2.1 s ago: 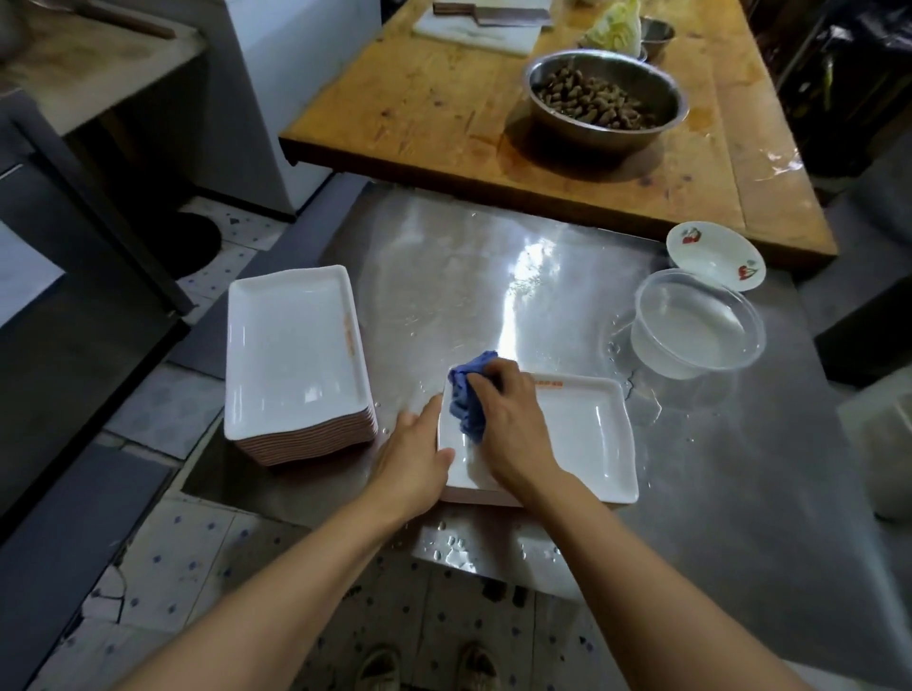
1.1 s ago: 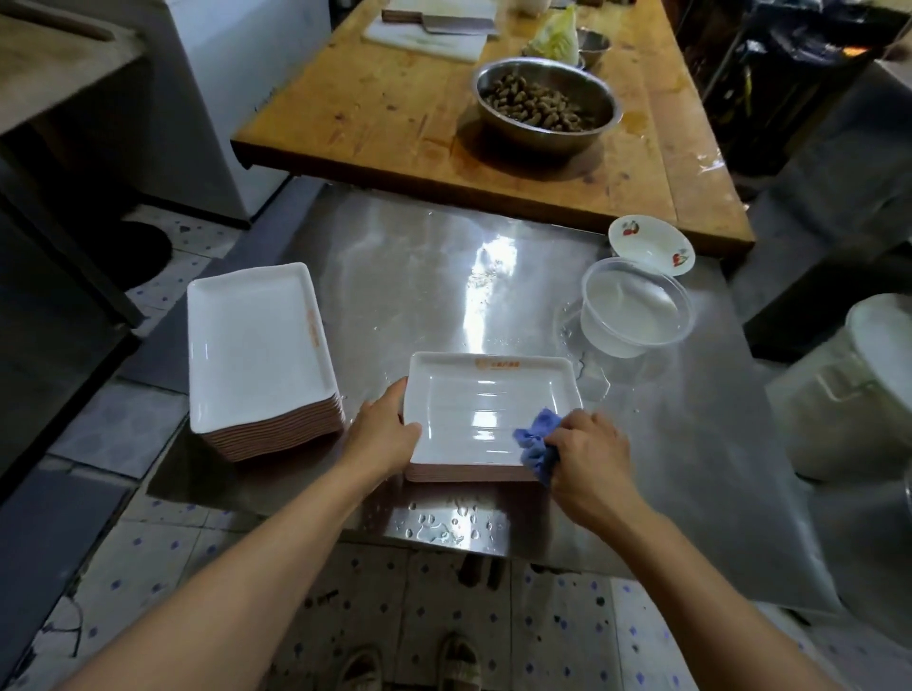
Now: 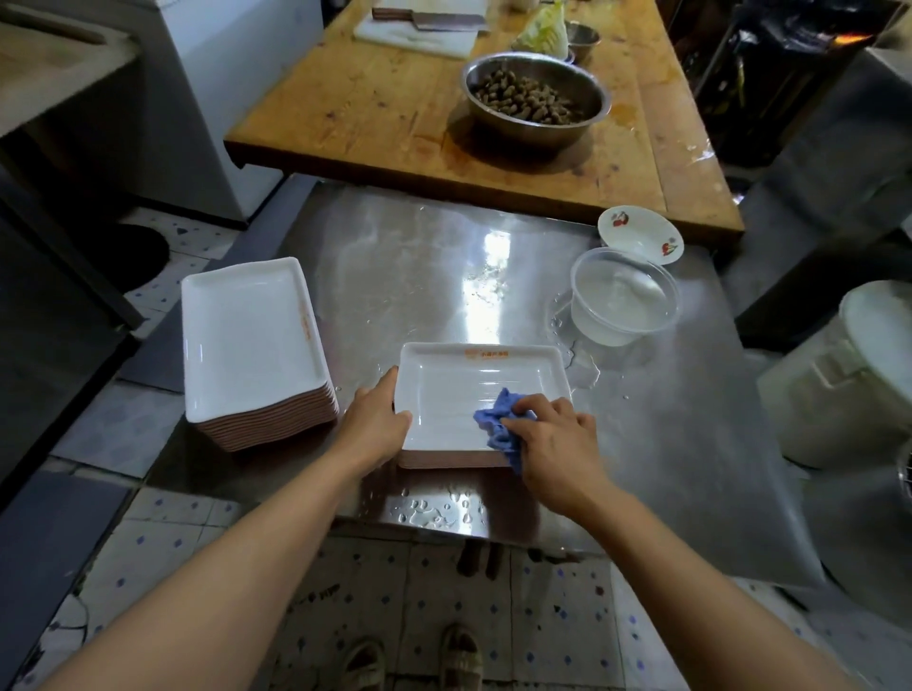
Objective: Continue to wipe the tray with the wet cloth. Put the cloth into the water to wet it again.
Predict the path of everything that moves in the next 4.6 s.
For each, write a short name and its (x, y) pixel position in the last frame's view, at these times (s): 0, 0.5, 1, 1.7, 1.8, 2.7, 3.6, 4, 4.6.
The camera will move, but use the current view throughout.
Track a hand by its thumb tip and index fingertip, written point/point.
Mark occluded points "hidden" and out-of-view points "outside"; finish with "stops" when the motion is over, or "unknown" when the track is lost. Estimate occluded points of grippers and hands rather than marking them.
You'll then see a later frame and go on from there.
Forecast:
blue cloth: (500, 423) (589, 438) (624, 447) (561, 359) (573, 353) (662, 257) (665, 247) (660, 256) (653, 267)
left hand: (403, 415)/(415, 374) (410, 408)/(391, 374) (488, 451)/(494, 394) (544, 313)/(592, 360) (567, 301)/(596, 359) (649, 247)/(641, 247) (656, 260)/(665, 255) (642, 230)/(650, 251) (657, 218)/(640, 248)
right hand: (507, 446)/(493, 418) (593, 452)/(597, 423) (631, 439)/(629, 429) (556, 356)/(567, 340) (562, 351)/(576, 332) (672, 238)/(664, 244) (670, 235)/(663, 219) (660, 234)/(661, 247) (636, 258)/(643, 255)

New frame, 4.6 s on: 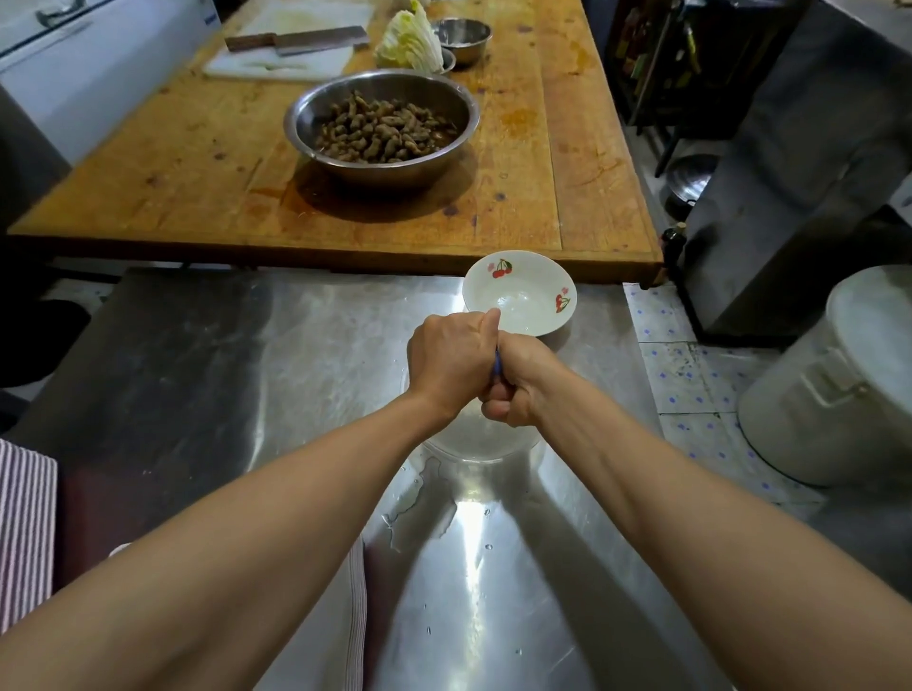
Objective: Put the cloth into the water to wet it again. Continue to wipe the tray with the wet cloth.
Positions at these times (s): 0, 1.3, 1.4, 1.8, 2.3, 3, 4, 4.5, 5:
blue cloth: (497, 366) (438, 466) (379, 550) (245, 653) (235, 658) (206, 569) outside outside outside
white rectangular tray with red underside: (314, 634) (314, 634) (314, 634) (314, 634) (314, 634) (314, 634) (314, 634) (314, 634) (216, 614)
left hand: (487, 300)/(482, 336) (363, 429)/(367, 419) (268, 481)/(271, 471) (71, 662)/(82, 606) (76, 690)/(108, 608) (94, 682)/(103, 613) (91, 681)/(92, 597) outside/(234, 622) outside/(181, 671)
right hand: (476, 351)/(477, 354) (449, 443)/(451, 439) (372, 514)/(382, 503) (223, 675)/(261, 624) outside/(243, 667) (230, 602)/(229, 587) outside/(322, 681) outside/(418, 668) outside/(373, 676)

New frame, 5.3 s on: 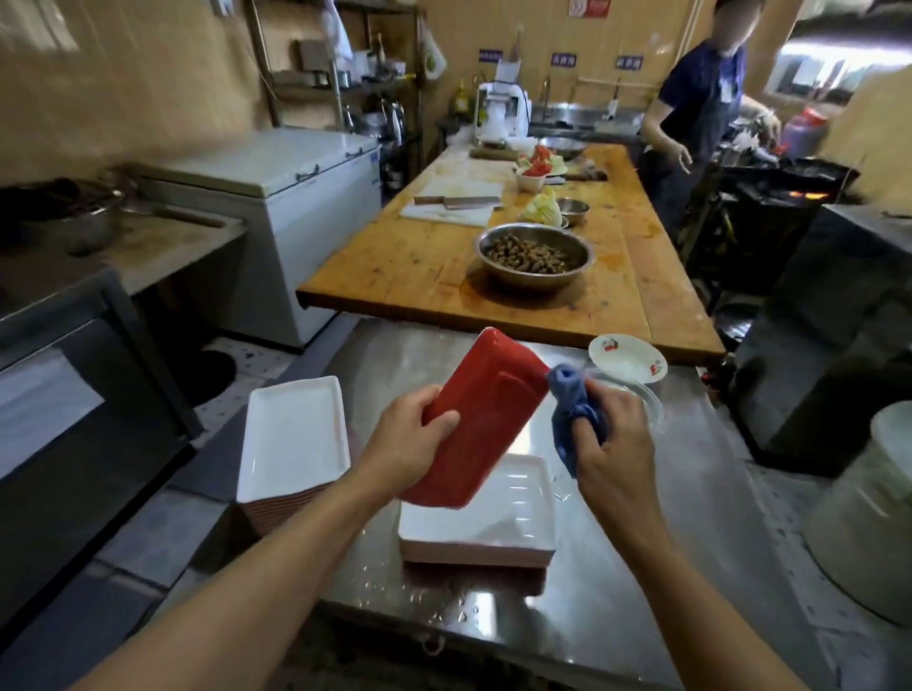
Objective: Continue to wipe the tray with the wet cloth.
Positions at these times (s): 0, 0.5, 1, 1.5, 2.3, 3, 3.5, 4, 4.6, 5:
blue cloth: (573, 413) (427, 315) (474, 367) (525, 385) (448, 307) (533, 366) (391, 364) (432, 370) (405, 412) (421, 428)
white rectangular tray with red underside: (475, 417) (422, 430) (426, 372) (449, 369) (462, 392) (450, 359) (438, 361) (342, 381) (288, 418) (292, 446)
left hand: (454, 410)/(463, 406) (398, 389)/(414, 373) (381, 346)/(393, 329) (404, 352)/(406, 339) (428, 365)/(433, 315) (392, 337)/(393, 332) (379, 353)/(388, 344) (274, 375)/(270, 358) (276, 428)/(278, 421) (269, 519)/(285, 495)
right hand: (580, 409)/(573, 376) (440, 348)/(438, 300) (469, 394)/(486, 334) (511, 412)/(525, 352) (447, 334)/(436, 278) (534, 404)/(534, 347) (385, 404)/(386, 353) (434, 378)/(430, 362) (402, 400)/(408, 387) (418, 417)/(417, 404)

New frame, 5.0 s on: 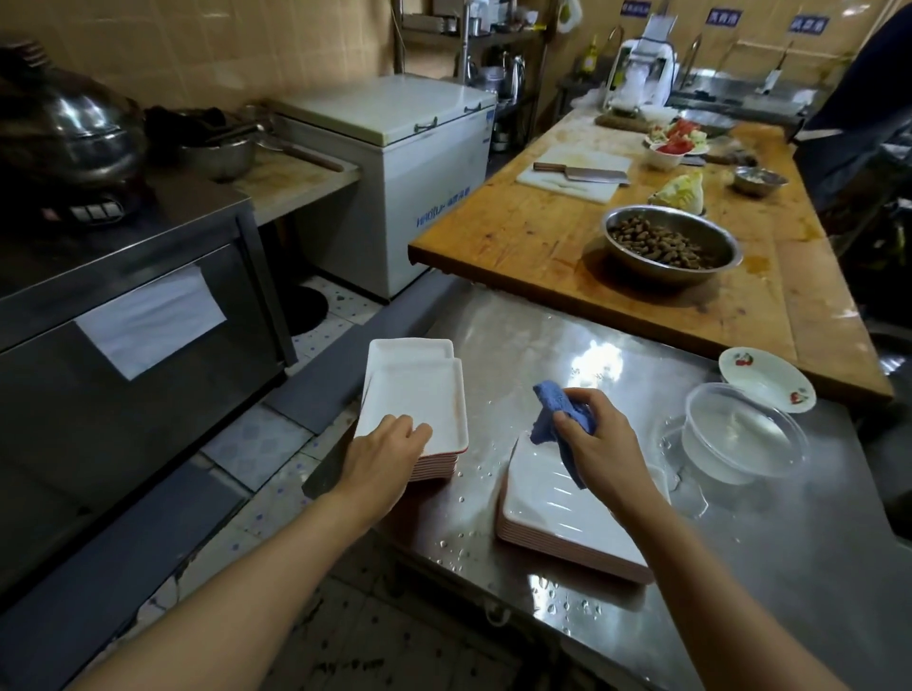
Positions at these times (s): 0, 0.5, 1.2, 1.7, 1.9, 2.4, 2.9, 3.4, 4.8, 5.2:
blue cloth: (560, 419) (570, 434) (665, 487) (630, 477) (605, 468) (524, 454) (533, 506) (607, 487) (707, 559) (730, 551)
left hand: (391, 471)/(409, 453) (428, 460)/(412, 429) (507, 487)/(512, 463) (505, 487)/(518, 466) (509, 489)/(521, 458) (510, 488)/(516, 475) (513, 483)/(519, 449) (509, 484)/(527, 448) (566, 532)/(589, 489) (573, 515)/(600, 507)
right hand: (558, 407)/(559, 394) (567, 421)/(568, 407) (662, 486)/(680, 478) (626, 491)/(631, 487) (614, 482)/(613, 469) (526, 470)/(523, 455) (541, 526)/(533, 509) (618, 501)/(617, 466) (729, 579)/(710, 564) (741, 553)/(727, 536)

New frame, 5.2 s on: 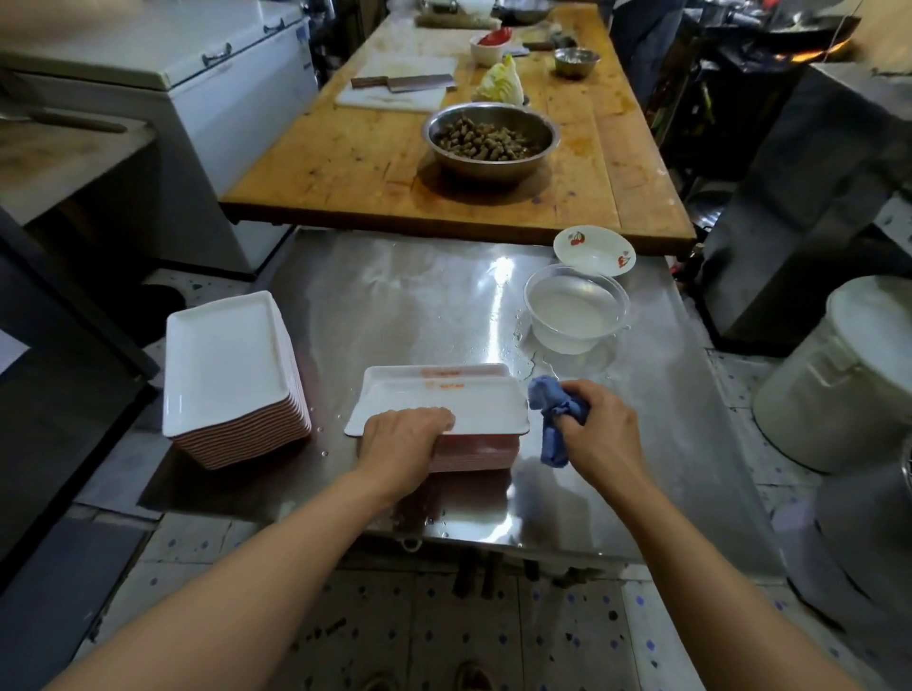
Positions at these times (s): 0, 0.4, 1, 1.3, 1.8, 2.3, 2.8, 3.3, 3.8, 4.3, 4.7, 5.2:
blue cloth: (554, 413) (516, 329) (244, 229) (327, 226) (357, 291) (412, 299) (302, 219) (387, 251) (335, 308) (230, 285) (311, 315) (324, 313)
white rectangular tray with red underside: (439, 406) (405, 352) (272, 379) (268, 348) (304, 301) (336, 337) (348, 327) (313, 301) (333, 288) (260, 318) (196, 359) (169, 345)
left hand: (421, 431)/(447, 415) (391, 356)/(395, 332) (251, 347)/(262, 322) (234, 328)/(251, 299) (253, 287)/(263, 264) (261, 230)/(268, 198) (286, 294)/(291, 247) (228, 277)/(231, 265) (236, 271)/(250, 269) (154, 305)/(163, 296) (86, 356)/(87, 339) (154, 345)/(152, 341)
right hand: (562, 412)/(550, 401) (522, 327)/(513, 294) (252, 261)/(237, 197) (326, 257)/(322, 193) (349, 320)/(348, 245) (425, 351)/(390, 276) (321, 266)/(278, 199) (401, 296)/(379, 233) (330, 362)/(317, 292) (233, 316)/(231, 255) (313, 321)/(316, 297) (318, 302)/(334, 280)

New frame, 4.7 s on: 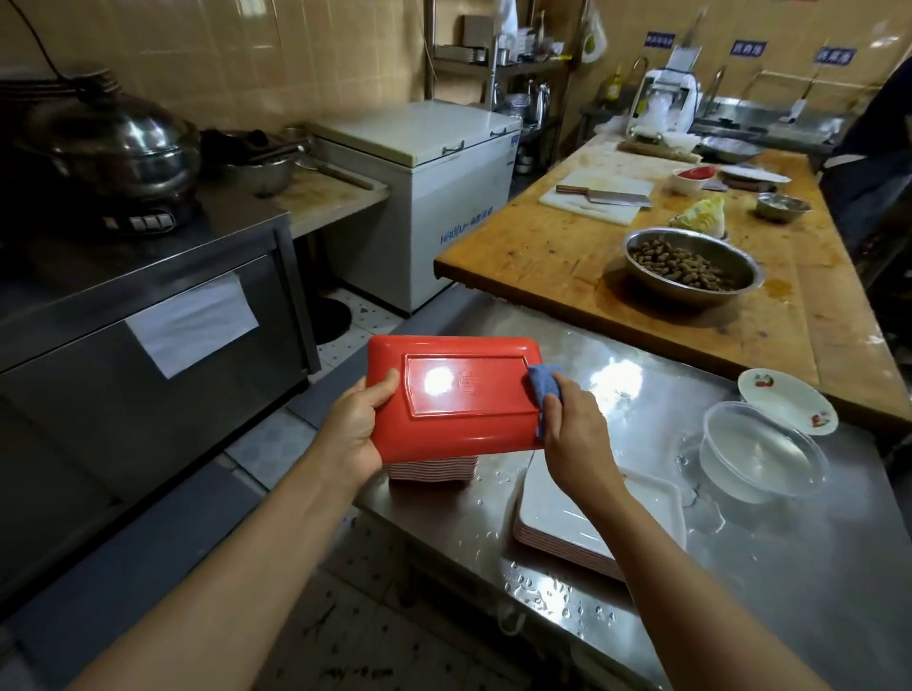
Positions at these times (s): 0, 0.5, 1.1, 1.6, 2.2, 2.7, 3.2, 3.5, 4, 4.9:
blue cloth: (544, 388) (559, 390) (575, 432) (601, 445) (657, 520) (651, 526) (584, 473) (547, 462) (554, 507) (624, 483)
white rectangular tray with red underside: (457, 395) (437, 376) (435, 401) (436, 391) stops
left hand: (403, 370)/(409, 359) (439, 375)/(434, 371) (432, 442)/(443, 426) (471, 440)/(456, 413) (519, 497)/(529, 468) (521, 501)/(532, 461) (523, 504)/(542, 458) (524, 504)/(535, 454) (514, 500)/(536, 457) (523, 498)/(546, 460)
right hand: (549, 394)/(549, 374) (561, 381)/(574, 366) (576, 425)/(587, 415) (602, 445)/(611, 432) (647, 535)/(659, 506) (665, 533)/(663, 520) (591, 472)/(591, 461) (543, 472)/(544, 455) (546, 521)/(533, 505) (637, 492)/(628, 475)

